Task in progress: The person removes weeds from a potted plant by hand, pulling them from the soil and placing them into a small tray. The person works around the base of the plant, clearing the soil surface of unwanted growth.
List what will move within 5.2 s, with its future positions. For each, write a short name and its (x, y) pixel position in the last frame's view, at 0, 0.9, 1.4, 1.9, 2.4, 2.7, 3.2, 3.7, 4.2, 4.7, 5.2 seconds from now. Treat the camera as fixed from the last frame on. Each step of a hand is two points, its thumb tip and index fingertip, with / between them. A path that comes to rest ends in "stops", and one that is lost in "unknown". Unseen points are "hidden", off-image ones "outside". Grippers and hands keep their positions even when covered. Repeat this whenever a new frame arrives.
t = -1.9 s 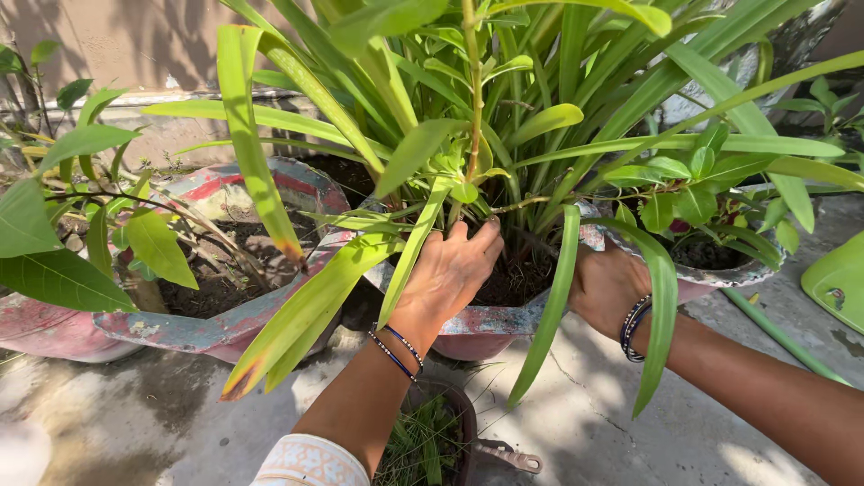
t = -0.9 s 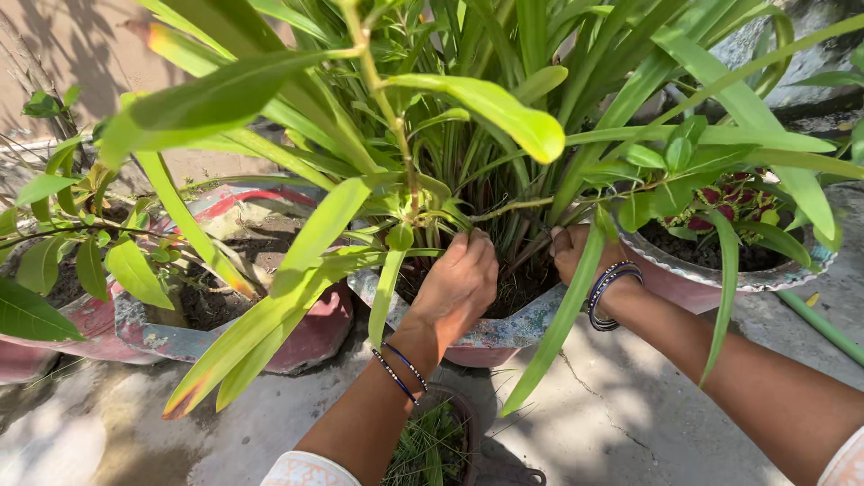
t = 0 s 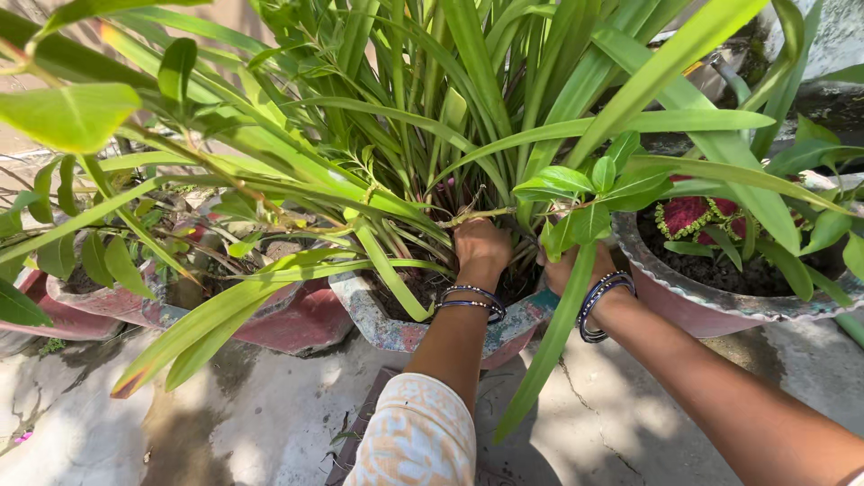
thin metal weeding knife: hidden hidden hidden (511, 250) (513, 271) (506, 268) (501, 266) (507, 241) (522, 240) stops
tuft of long grass weeds: hidden hidden hidden (477, 288) (414, 403) (418, 407) (408, 424) hidden hidden hidden hidden
left hand: (503, 229)/(490, 235) (473, 220)/(483, 229) (484, 229)/(488, 228) (463, 344)/(465, 342) (393, 405)/(395, 401) (393, 395)/(398, 386) (400, 383)/(402, 370) (469, 286)/(477, 277) (498, 243)/(491, 243) (483, 247)/(483, 244) (481, 243)/(487, 243)
right hand: (543, 250)/(544, 252) (548, 258)/(545, 250) (538, 240)/(536, 254) (530, 257)/(534, 282) (530, 274)/(535, 303) (525, 277)/(534, 306) (518, 274)/(528, 306) (523, 252)/(547, 271) (540, 253)/(558, 278) stops

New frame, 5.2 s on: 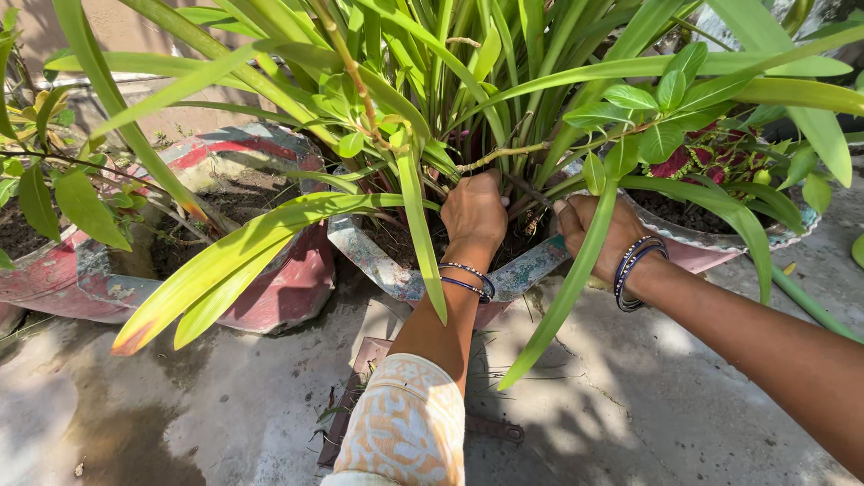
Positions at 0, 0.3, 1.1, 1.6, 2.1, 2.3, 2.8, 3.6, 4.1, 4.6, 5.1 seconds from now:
thin metal weeding knife: (537, 196) (538, 197) (528, 229) (476, 246) (477, 257) (504, 242) hidden hidden hidden hidden hidden
small bunch of grass weeds: hidden (513, 182) (417, 379) (388, 393) hidden hidden hidden hidden hidden hidden hidden
left hand: (490, 199)/(496, 198) (494, 206)/(496, 199) (390, 378)/(392, 375) (378, 340)/(372, 335) (402, 262)/(406, 254) (401, 235)/(399, 232) (377, 228)/(386, 220) (381, 228)/(386, 225) (407, 244)/(410, 240) (413, 254)/(441, 233) (399, 231)/(424, 187)
right hand: (559, 205)/(570, 226) (559, 208)/(572, 226) (553, 242)/(567, 259) (504, 254)/(525, 260) (502, 263)/(523, 260) (516, 253)/(539, 253) (486, 274)/(502, 268) (476, 268)/(486, 257) (494, 285)/(506, 286) (486, 246)/(508, 241) (503, 240)/(523, 243)

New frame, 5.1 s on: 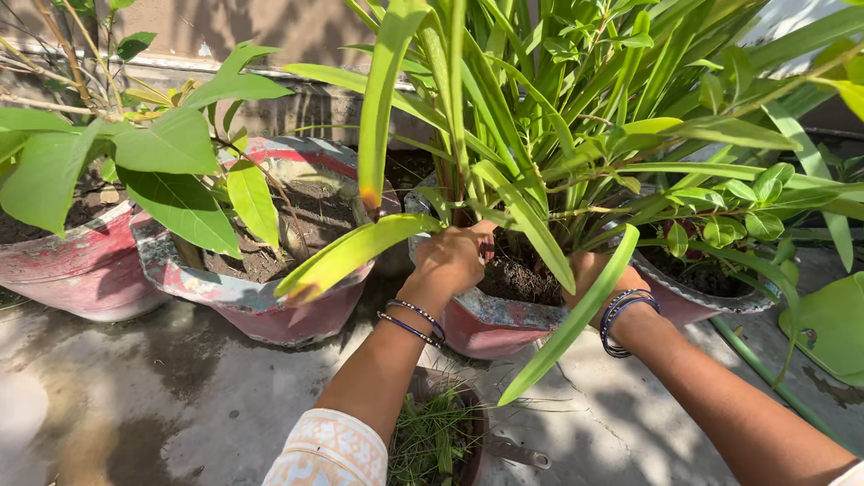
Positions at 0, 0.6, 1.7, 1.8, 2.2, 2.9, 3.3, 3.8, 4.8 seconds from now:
left hand: (472, 256)/(497, 220) (501, 244)/(500, 219) (508, 248)/(492, 234) (508, 243)/(493, 229) (501, 242)/(493, 228) (495, 245)/(489, 241) (506, 253)/(505, 249) (499, 256)/(497, 253) (503, 260)/(493, 260)
right hand: (565, 274)/(577, 278) (563, 273)/(570, 283) (571, 283)/(565, 282) (576, 288)/(570, 283) (577, 288)/(573, 286) (569, 285)/(567, 287) (570, 279)/(567, 282) (571, 279)/(569, 280) (565, 287)/(565, 289)

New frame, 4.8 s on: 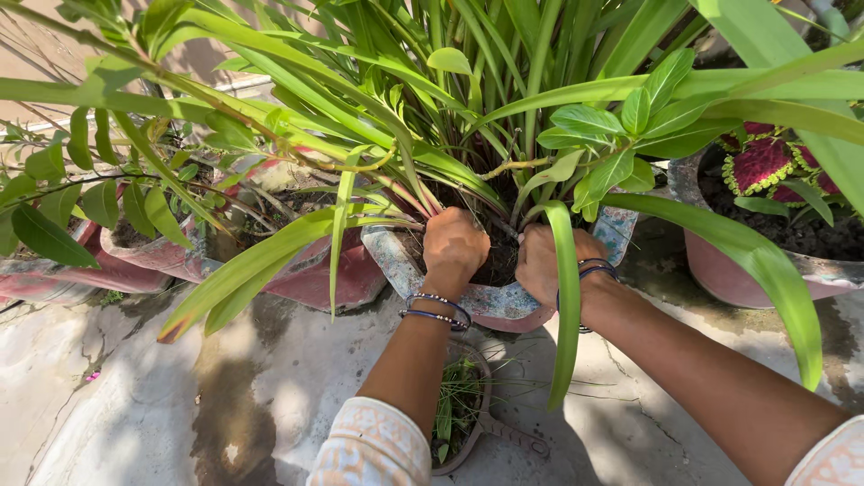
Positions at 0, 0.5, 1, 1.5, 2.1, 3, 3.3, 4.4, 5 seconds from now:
thin grass weeds with roots: hidden (446, 365) (431, 380) hidden hidden hidden hidden hidden hidden
pinch of thin grass weeds: hidden hidden hidden hidden hidden hidden hidden (455, 329) (456, 369)
left hand: (478, 228)/(469, 230) (446, 353)/(452, 354) (415, 359)/(418, 350) (468, 226)/(467, 220) (477, 216)/(476, 214) (465, 242)/(472, 243) (469, 223)/(470, 227) (455, 322)/(455, 314) (421, 366)/(440, 361)
right hand: (529, 257)/(538, 259) (532, 250)/(541, 252) (531, 256)/(536, 256) (533, 248)/(540, 250) (536, 258)/(541, 260) (538, 246)/(543, 249) (537, 253)/(541, 253) (526, 262)/(533, 257) (531, 251)/(557, 258)

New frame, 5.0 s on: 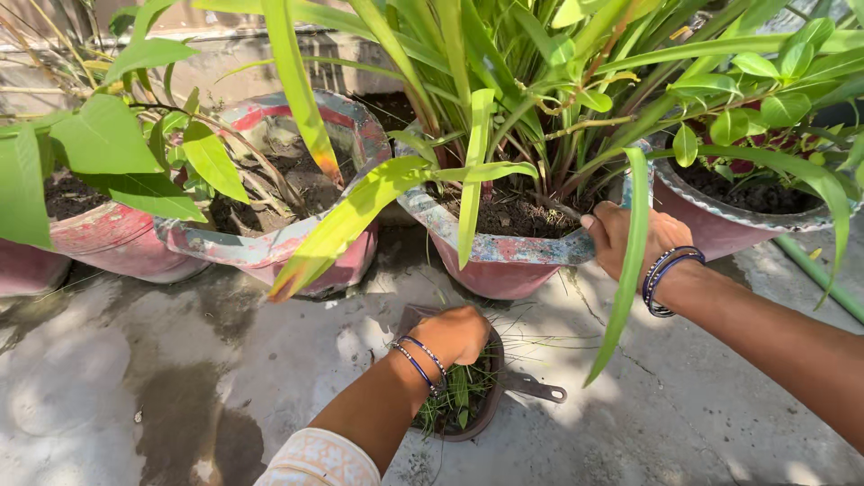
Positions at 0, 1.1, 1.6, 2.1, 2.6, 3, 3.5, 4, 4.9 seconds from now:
thin metal weeding knife: (564, 211) (551, 234) (547, 236) (540, 232) (534, 228) (546, 241) (540, 240) (551, 233) (554, 209)
left hand: (451, 352)/(465, 345) (457, 265)/(481, 261) (463, 235)/(478, 226) (442, 226)/(456, 222) (447, 225)/(455, 224) (518, 206)/(515, 210) (500, 214)/(503, 200) (452, 285)/(458, 275) (513, 220)/(525, 214)
right hand: (587, 224)/(606, 230) (575, 236)/(597, 237) (556, 262)/(574, 262) (519, 248)/(550, 244) (549, 244)/(573, 253) (565, 260)/(576, 266) (556, 251)/(571, 257) (565, 244)/(583, 244) (575, 218)/(589, 215)

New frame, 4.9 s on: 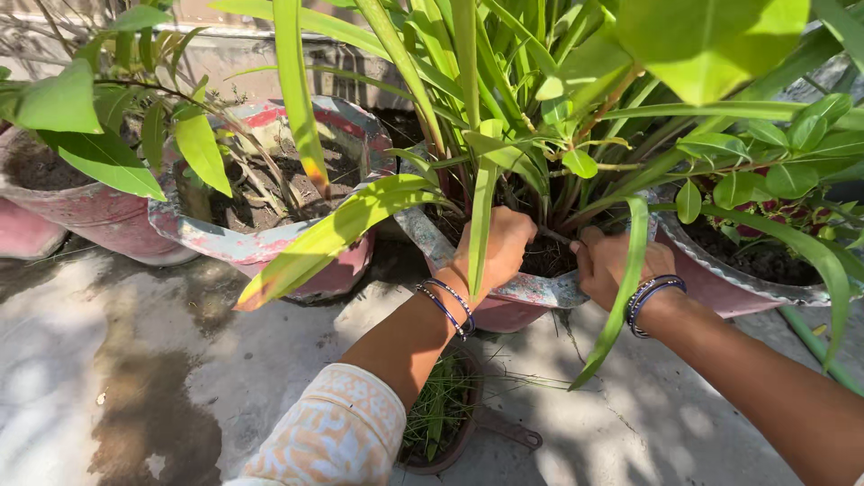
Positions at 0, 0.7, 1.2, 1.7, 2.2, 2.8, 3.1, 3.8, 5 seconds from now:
thin metal weeding knife: (555, 236) (560, 236) (555, 236) (533, 234) (546, 224) (558, 221) (560, 223) (549, 228) (513, 252)
left hand: (513, 241)/(525, 236) (522, 242)/(527, 240) (520, 230)/(528, 230) (448, 307)/(455, 308) (474, 305)/(462, 297) (508, 225)/(511, 230) (525, 219)/(523, 225) (492, 243)/(500, 243) (391, 387)/(396, 370)
right hand: (576, 248)/(590, 247) (577, 246)/(594, 257) (576, 248)/(591, 258) (559, 243)/(572, 251) (572, 243)/(582, 245) (587, 249)/(589, 252) (587, 253)/(587, 252) (572, 253)/(580, 259) (539, 258)/(558, 275)

